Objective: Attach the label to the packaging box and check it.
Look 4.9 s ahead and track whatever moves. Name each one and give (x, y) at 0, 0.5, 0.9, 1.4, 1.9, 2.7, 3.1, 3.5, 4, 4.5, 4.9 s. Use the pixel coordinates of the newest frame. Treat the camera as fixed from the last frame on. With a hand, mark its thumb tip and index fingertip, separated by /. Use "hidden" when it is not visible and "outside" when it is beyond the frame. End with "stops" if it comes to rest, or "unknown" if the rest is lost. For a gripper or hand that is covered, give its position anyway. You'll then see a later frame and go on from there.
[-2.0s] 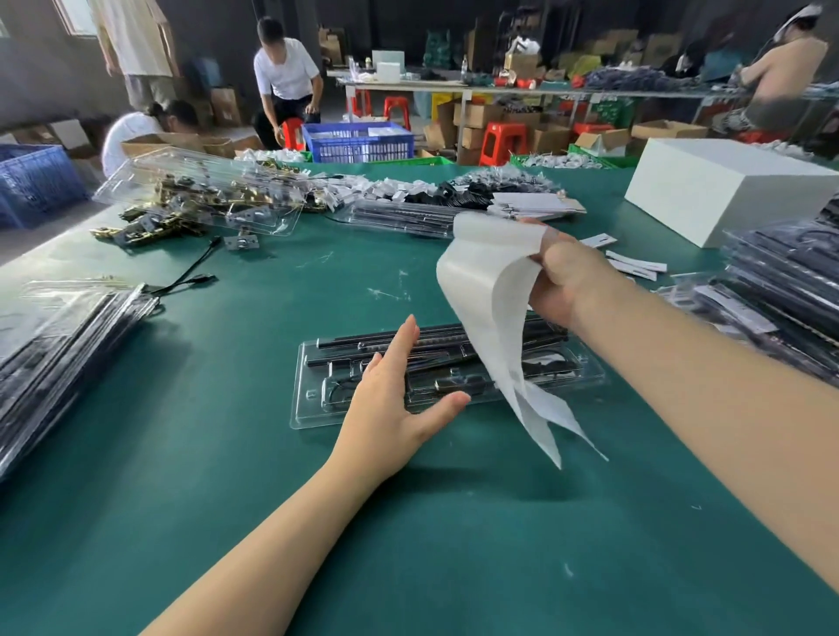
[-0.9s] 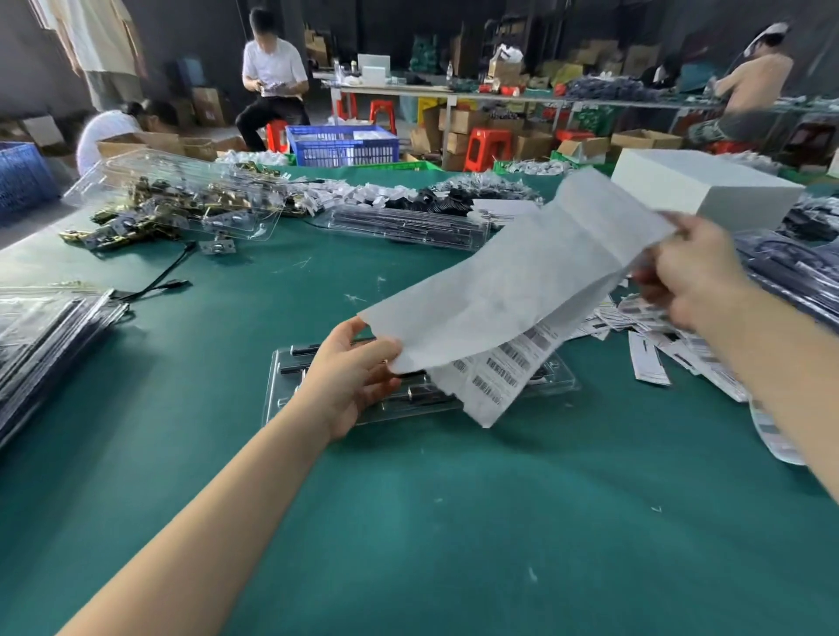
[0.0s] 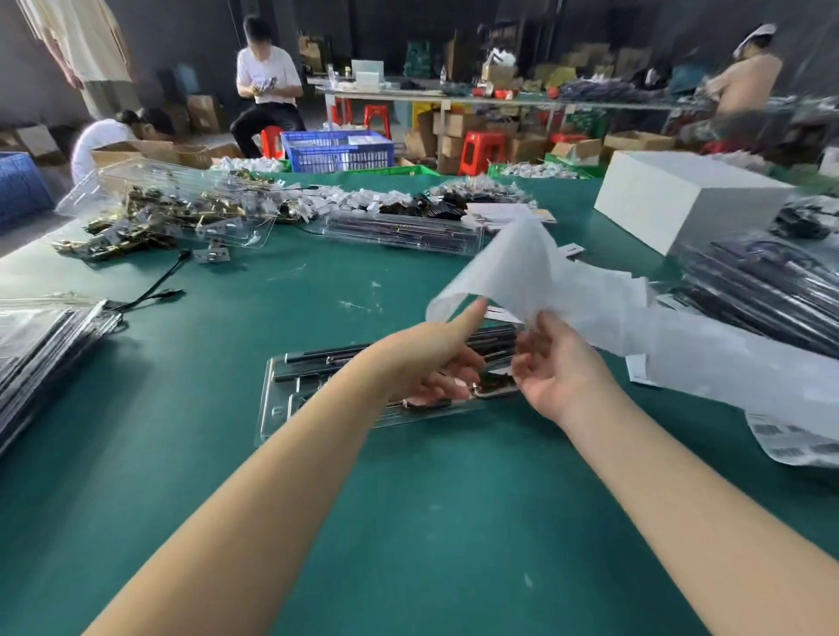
long white barcode label strip: (623, 315) (588, 364) (530, 408) (585, 417) (595, 427) (594, 436) (594, 437) (593, 438) (612, 395) (659, 410) (655, 403)
small barcode sticker: hidden (480, 247) (505, 332) (491, 342) hidden hidden hidden (486, 365) (370, 300) (367, 301) (341, 277)
left hand: (483, 302)/(486, 364) (432, 242)/(438, 238) (451, 318)/(441, 301) (493, 350)/(491, 341) (491, 350)/(492, 354) (493, 363)/(489, 353) (490, 361)/(493, 356) (481, 355)/(486, 359) (358, 294)/(357, 298) (354, 298)/(355, 300) (333, 265)/(335, 265)
right hand: (530, 311)/(529, 317) (468, 373)/(468, 414) (486, 330)/(492, 327) (486, 358)/(486, 365) (479, 371)/(492, 379) (479, 374)/(493, 383) (477, 374)/(488, 376) (472, 376)/(485, 377) (605, 305)/(600, 296) (610, 313)/(635, 303) (475, 321)/(482, 305)

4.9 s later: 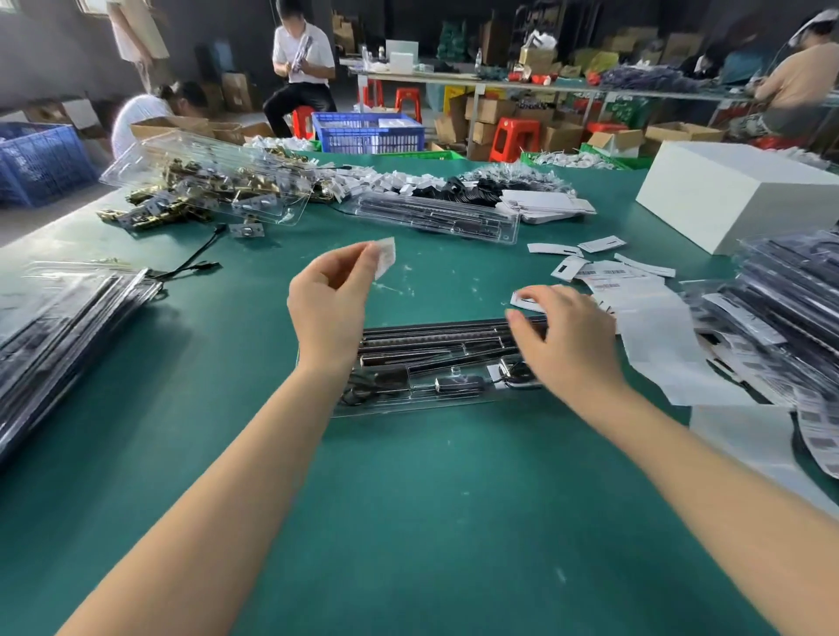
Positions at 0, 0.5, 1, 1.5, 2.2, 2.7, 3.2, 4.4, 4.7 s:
small barcode sticker: (383, 257) (355, 324) (397, 349) (401, 354) (393, 342) (442, 320) (403, 347) (393, 371) (392, 374)
clear plastic package with black rods: (448, 365) (448, 364) (459, 359) (459, 359) (459, 359) (469, 355) stops
left hand: (376, 245)/(377, 244) (354, 323)/(350, 332) (389, 345)/(385, 353) (408, 355)/(398, 360) (368, 335)/(369, 346) (402, 389)/(425, 361) (378, 344)/(374, 356) (372, 369)/(365, 380) (374, 375)/(365, 383)
right hand: (514, 310)/(521, 295) (370, 396)/(377, 374) (409, 339)/(405, 358) (416, 346)/(412, 362) (416, 338)/(413, 344) (466, 324)/(459, 330) (424, 339)/(423, 344) (409, 354)/(416, 369) (408, 359)/(417, 368)

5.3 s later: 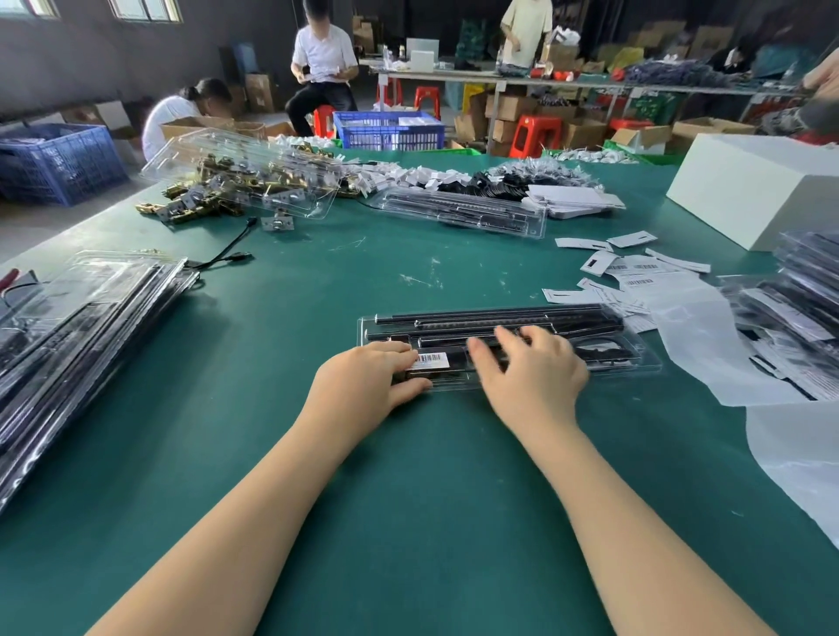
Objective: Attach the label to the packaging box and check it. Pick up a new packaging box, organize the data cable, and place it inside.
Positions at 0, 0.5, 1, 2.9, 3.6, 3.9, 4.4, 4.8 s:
small barcode sticker: (429, 361) (391, 341) (363, 327) hidden hidden hidden hidden hidden
clear plastic package with black rods: (506, 345) (482, 345) (466, 345) hidden hidden hidden hidden outside
left hand: (428, 373)/(416, 357) (393, 354)/(377, 325) (360, 333)/(347, 310) unknown
right hand: (475, 340)/(498, 326) (585, 341)/(607, 326) (573, 330)/(557, 345) unknown

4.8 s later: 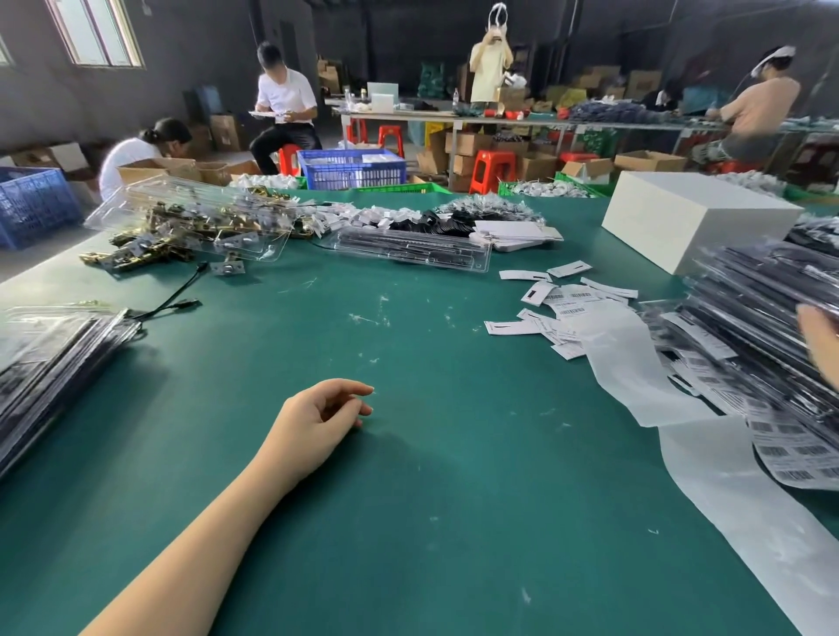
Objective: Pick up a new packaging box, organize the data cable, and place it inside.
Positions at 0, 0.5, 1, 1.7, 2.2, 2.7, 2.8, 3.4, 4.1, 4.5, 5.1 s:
clear plastic package with black rods: (50, 367) (50, 367) (5, 383) (29, 277) (353, 417) (366, 399) (380, 411) (371, 403) (346, 391) stops
black data cable: (172, 302) (172, 302) (172, 302) (164, 302) (306, 317) (343, 315) (351, 324) (446, 364) (492, 390) (498, 391) (446, 356)

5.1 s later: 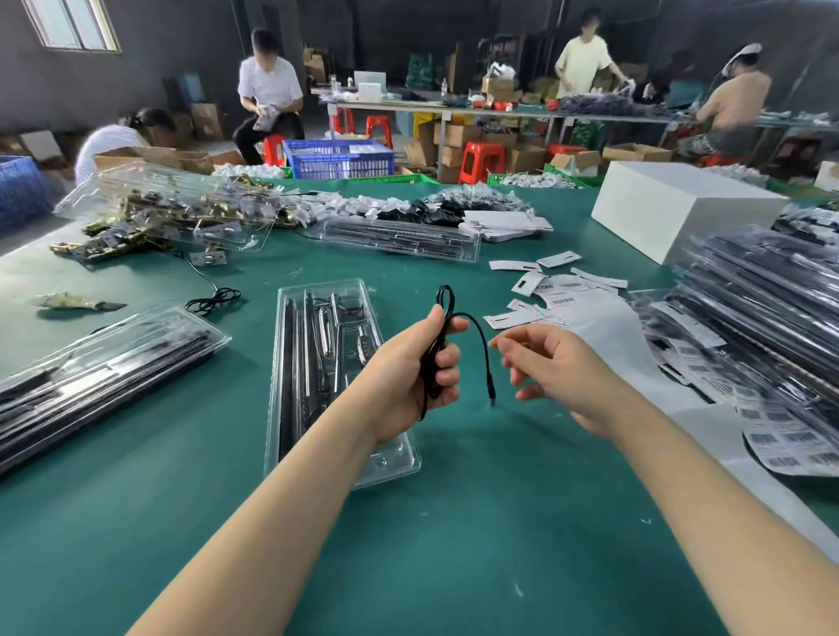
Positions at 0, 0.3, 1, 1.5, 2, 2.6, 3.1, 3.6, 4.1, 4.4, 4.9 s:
black data cable: (437, 348) (427, 348) (446, 365) (431, 365) (425, 362) (472, 373) (489, 361) (525, 392) (459, 399) (459, 391) (430, 353)
left hand: (444, 308)/(467, 328) (434, 310)/(449, 329) (480, 326)/(481, 363) (447, 315)/(452, 344) (436, 311)/(448, 329) (502, 359)/(492, 388) (477, 398)/(485, 345) (444, 397)/(456, 379) (427, 388)/(430, 377) (425, 374)/(423, 367) (426, 385)/(417, 353)
right hand: (496, 341)/(490, 346) (483, 354)/(498, 332) (459, 375)/(450, 383) (450, 408)/(456, 374) (475, 398)/(476, 378) (497, 371)/(498, 347) (477, 360)/(462, 377) (550, 351)/(536, 365) (435, 368)/(439, 394) (427, 374)/(447, 391) (417, 331)/(421, 355)

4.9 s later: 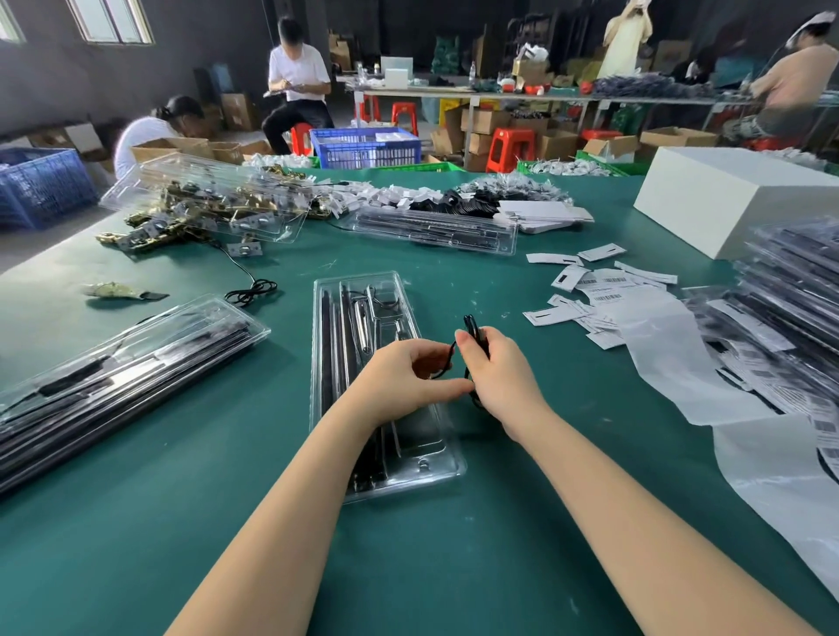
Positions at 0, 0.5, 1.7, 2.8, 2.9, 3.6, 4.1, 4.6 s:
clear plastic package with black rods: (374, 375) (374, 375) (449, 363) (451, 365) (451, 366) (445, 363) (444, 365) (439, 361)
black data cable: (472, 351) (475, 353) (531, 369) (532, 393) (519, 397) (470, 428) (473, 417) (461, 412)
left hand: (469, 385)/(458, 352) (459, 379)/(462, 369) (511, 461)/(471, 379) (454, 421)/(433, 426) (453, 419)/(433, 425) (476, 459)/(441, 449) (479, 471)/(459, 451) (487, 546)/(443, 475)
right hand: (459, 329)/(461, 353) (448, 340)/(465, 355) (519, 374)/(520, 372) (533, 403)/(517, 384) (535, 408)/(513, 387) (483, 423)/(456, 393) (473, 427)/(458, 400) (465, 419)/(449, 391)

